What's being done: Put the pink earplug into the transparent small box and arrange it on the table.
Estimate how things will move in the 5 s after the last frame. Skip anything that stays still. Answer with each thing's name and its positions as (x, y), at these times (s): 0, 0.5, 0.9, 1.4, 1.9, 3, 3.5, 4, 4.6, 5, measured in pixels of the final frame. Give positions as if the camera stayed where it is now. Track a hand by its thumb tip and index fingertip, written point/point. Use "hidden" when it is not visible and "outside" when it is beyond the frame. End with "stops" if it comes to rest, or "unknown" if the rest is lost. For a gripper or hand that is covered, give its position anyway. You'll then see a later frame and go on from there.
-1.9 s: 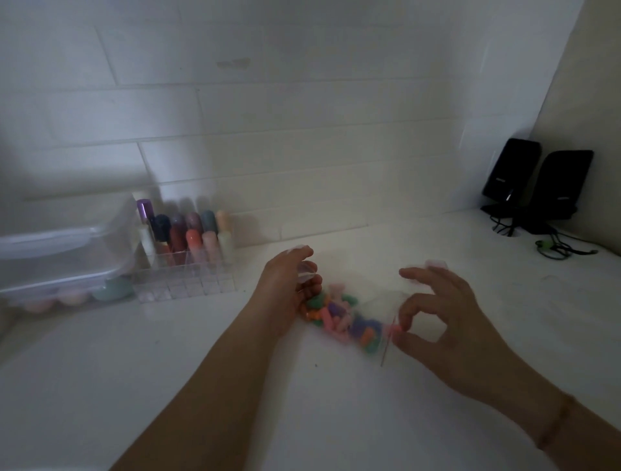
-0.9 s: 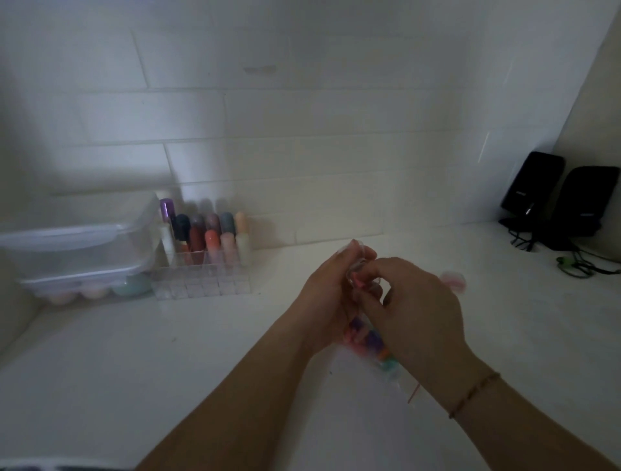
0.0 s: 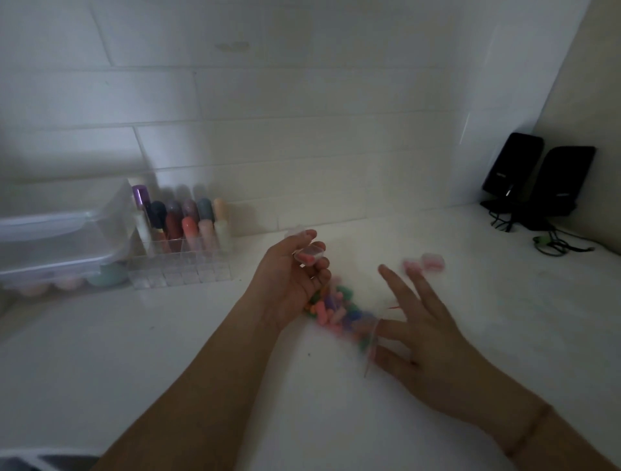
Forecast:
clear zip bag of colorful earplugs: (344, 317) (341, 316) (358, 313) (422, 325) stops
small transparent box: (310, 255) (316, 258) (314, 258) (378, 286) (387, 297) (473, 278) (448, 295) (445, 276) (445, 276) hidden
small transparent box: hidden hidden hidden hidden hidden hidden hidden hidden (511, 328) (446, 279)
pink foam earplug: (306, 258) (312, 262) (310, 262) (370, 291) (381, 303) (468, 280) (446, 296) (443, 279) (443, 279) hidden
pink foam earplug: hidden hidden hidden (409, 279) (396, 301) (474, 278) (450, 295) (448, 277) (448, 277) hidden
left hand: (315, 242)/(316, 236) (322, 240)/(324, 242) (319, 240)/(321, 242) (374, 249)/(397, 273) (385, 256)/(416, 288) (422, 321)/(421, 280) (423, 331)/(423, 306) (416, 324)/(420, 309) (412, 319)/(421, 309) (409, 280)/(408, 280)
right hand: (371, 349)/(354, 330) (339, 331)/(357, 343) (375, 321)/(390, 321) (403, 291)/(401, 281) (396, 301)/(385, 298) (460, 268)/(482, 268) (449, 280)/(449, 287) (461, 280)/(458, 250) (488, 342)/(489, 316) (443, 292)/(444, 271)

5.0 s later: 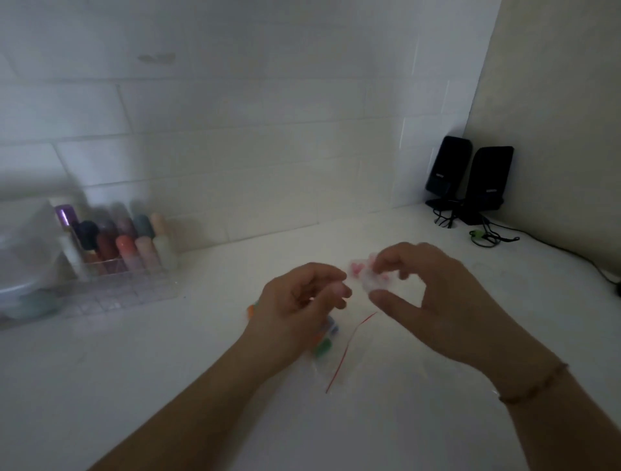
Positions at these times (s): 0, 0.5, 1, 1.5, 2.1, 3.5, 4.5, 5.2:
clear zip bag of colorful earplugs: (327, 342) (327, 342) (327, 342) (327, 342) (327, 342) (327, 342) (291, 323) (297, 331)
small transparent box: (374, 279) (336, 286) (334, 279) (332, 282) (338, 277) (331, 286) (244, 262) (266, 273)
left hand: (342, 283)/(343, 282) (328, 269)/(350, 266) (326, 270)/(350, 271) (326, 272)/(350, 283) (323, 263)/(346, 259) (346, 304)/(348, 281) (255, 244)/(260, 254) (277, 287)/(260, 288)
right hand: (371, 292)/(373, 271) (336, 292)/(339, 278) (352, 285)/(347, 279) (351, 279)/(342, 283) (341, 283)/(337, 259) (351, 281)/(349, 282) (319, 343)/(310, 335) (335, 320)/(329, 317)

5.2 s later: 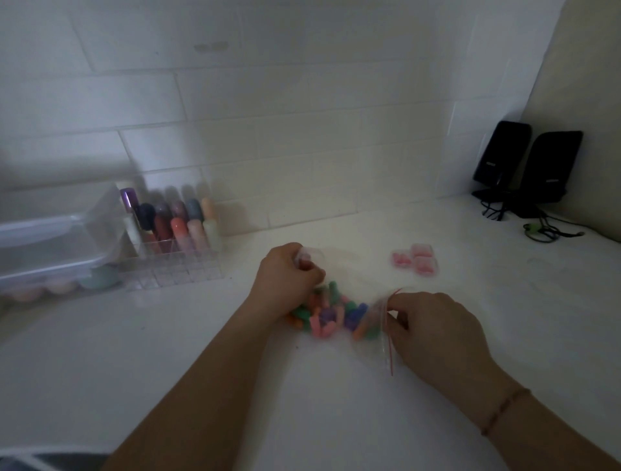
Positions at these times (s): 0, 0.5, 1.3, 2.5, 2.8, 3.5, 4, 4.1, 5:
clear zip bag of colorful earplugs: (342, 316) (347, 296) (361, 318) (361, 318) (361, 318) (365, 314) (354, 314) (353, 314) (350, 309)
small transparent box: (310, 258) (281, 237) (282, 246) (352, 275) (303, 249) (304, 256) (310, 258) (310, 259) (305, 259)
pink foam earplug: hidden hidden (412, 304) (349, 284) (305, 248) (298, 258) (306, 259) (310, 259) (299, 261)
left hand: (320, 272)/(303, 273) (313, 255)/(288, 243) (296, 218)/(295, 233) (327, 230)/(370, 273) (267, 210)/(315, 238) (273, 217)/(315, 247) (280, 218)/(321, 251) (281, 219)/(321, 252) (271, 224)/(318, 249)
right hand: (380, 308)/(372, 304) (380, 298)/(381, 287) (420, 309)/(420, 312) (354, 287)/(351, 273) (443, 261)/(450, 267) (388, 309)/(369, 298) (355, 317)/(356, 315) (351, 320)/(348, 314) (337, 322)/(334, 308)

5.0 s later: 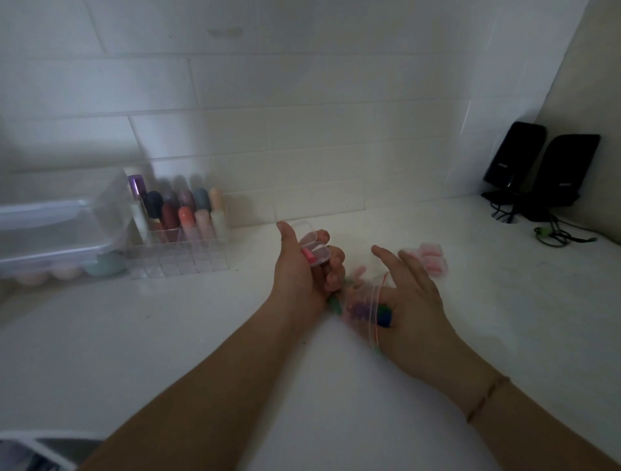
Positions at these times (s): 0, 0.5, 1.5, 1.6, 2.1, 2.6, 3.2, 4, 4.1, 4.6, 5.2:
clear zip bag of colorful earplugs: (359, 306) (393, 328) stops
small transparent box: (314, 253) (316, 249) (374, 279) (376, 280) (382, 279) (391, 279) (401, 271) (465, 261) (464, 261) hidden hidden
pink foam earplug: (309, 255) (309, 251) (372, 279) (374, 278) (377, 283) (386, 283) (395, 273) (465, 262) (463, 261) hidden hidden
pink foam earplug: hidden (432, 295) (382, 282) (384, 283) (389, 280) (393, 281) (402, 272) (470, 263) (467, 262) hidden hidden
left hand: (281, 217)/(328, 244) (280, 210)/(329, 242) (354, 228)/(405, 261) (357, 229)/(409, 255) (368, 235)/(416, 251) (400, 290)/(394, 213) (412, 292)/(409, 255) (486, 262)/(473, 251) (483, 260)/(468, 250) (503, 290)/(495, 266) (437, 233)/(464, 274)
right hand: (345, 318)/(342, 304) (425, 302)/(437, 293) (388, 280)/(376, 278) (391, 280)/(376, 274) (395, 283)/(387, 281) (399, 266)/(397, 263) (411, 256)/(422, 251) (564, 228)/(556, 251) (553, 230)/(552, 247) (514, 301)/(513, 288) (431, 262)/(428, 217)

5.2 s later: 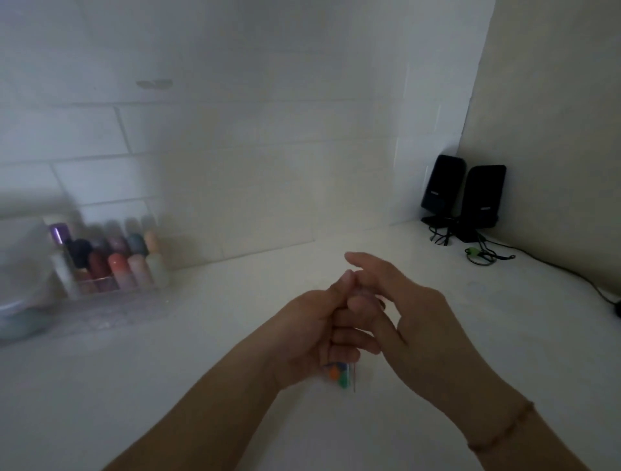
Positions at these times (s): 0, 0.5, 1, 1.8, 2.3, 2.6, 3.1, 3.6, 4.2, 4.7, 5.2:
clear zip bag of colorful earplugs: (339, 373) (339, 373) (339, 373) (339, 373) (313, 347) (310, 346) (317, 357) (317, 357) (317, 357) (317, 357) (309, 364)
small transparent box: (362, 290) (346, 283) (354, 288) (275, 266) (285, 280) (287, 282) (287, 270) (298, 266) (339, 293) (293, 272) (298, 277)
pink foam earplug: hidden hidden hidden hidden hidden hidden (368, 312) (402, 261) (339, 298) (291, 275) (295, 278)
green foam earplug: hidden hidden hidden hidden hidden hidden (382, 338) (410, 355) stops
left hand: (357, 268)/(387, 305) (334, 254)/(376, 298) (342, 263)/(375, 298) (292, 268)/(296, 268) (310, 306)/(293, 298) (309, 310)/(297, 300) (309, 272)/(302, 276) (297, 230)/(315, 261) (330, 249)/(368, 302) (268, 229)/(306, 267) (276, 233)/(314, 272)
right hand: (348, 299)/(339, 257) (368, 291)/(358, 277) (370, 298)/(363, 298) (374, 293)/(378, 299) (330, 338)/(331, 332) (323, 340)/(326, 329) (360, 317)/(364, 313) (403, 266)/(397, 263) (331, 307)/(342, 300) (349, 338)/(344, 340) (312, 347)/(317, 342)

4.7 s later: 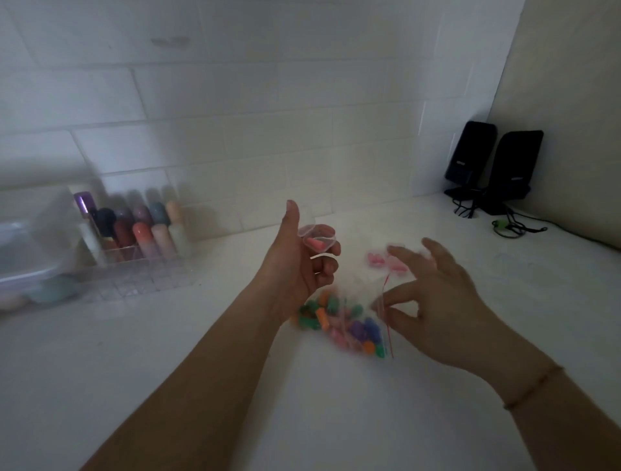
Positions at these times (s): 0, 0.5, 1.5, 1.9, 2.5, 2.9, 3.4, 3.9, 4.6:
clear zip bag of colorful earplugs: (347, 324) (335, 330) (369, 346) stops
small transparent box: (318, 241) (323, 246) (379, 273) (374, 267) (383, 268) (425, 252) (431, 269) (432, 271) hidden
small transparent box: hidden hidden hidden hidden hidden hidden (460, 288) (460, 288) (384, 251)
pink foam earplug: (316, 244) (319, 247) (374, 277) (367, 270) (378, 271) (420, 254) (429, 270) (429, 271) hidden
pink foam earplug: hidden hidden (383, 257) (378, 265) (387, 268) (428, 253) (434, 270) (437, 273) hidden
left hand: (293, 197)/(331, 235) (300, 201)/(339, 241) (365, 223)/(409, 267) (347, 215)/(398, 263) (397, 272)/(395, 230) (432, 258)/(434, 225) (440, 271)/(431, 261) (387, 258)/(395, 260) (378, 247)/(400, 258)
right hand: (376, 307)/(370, 309) (338, 315)/(342, 311) (378, 263)/(381, 258) (413, 231)/(397, 241) (382, 268)/(380, 261) (467, 221)/(466, 222) (521, 223)/(524, 216) (451, 297)/(461, 268) (388, 266)/(399, 256)

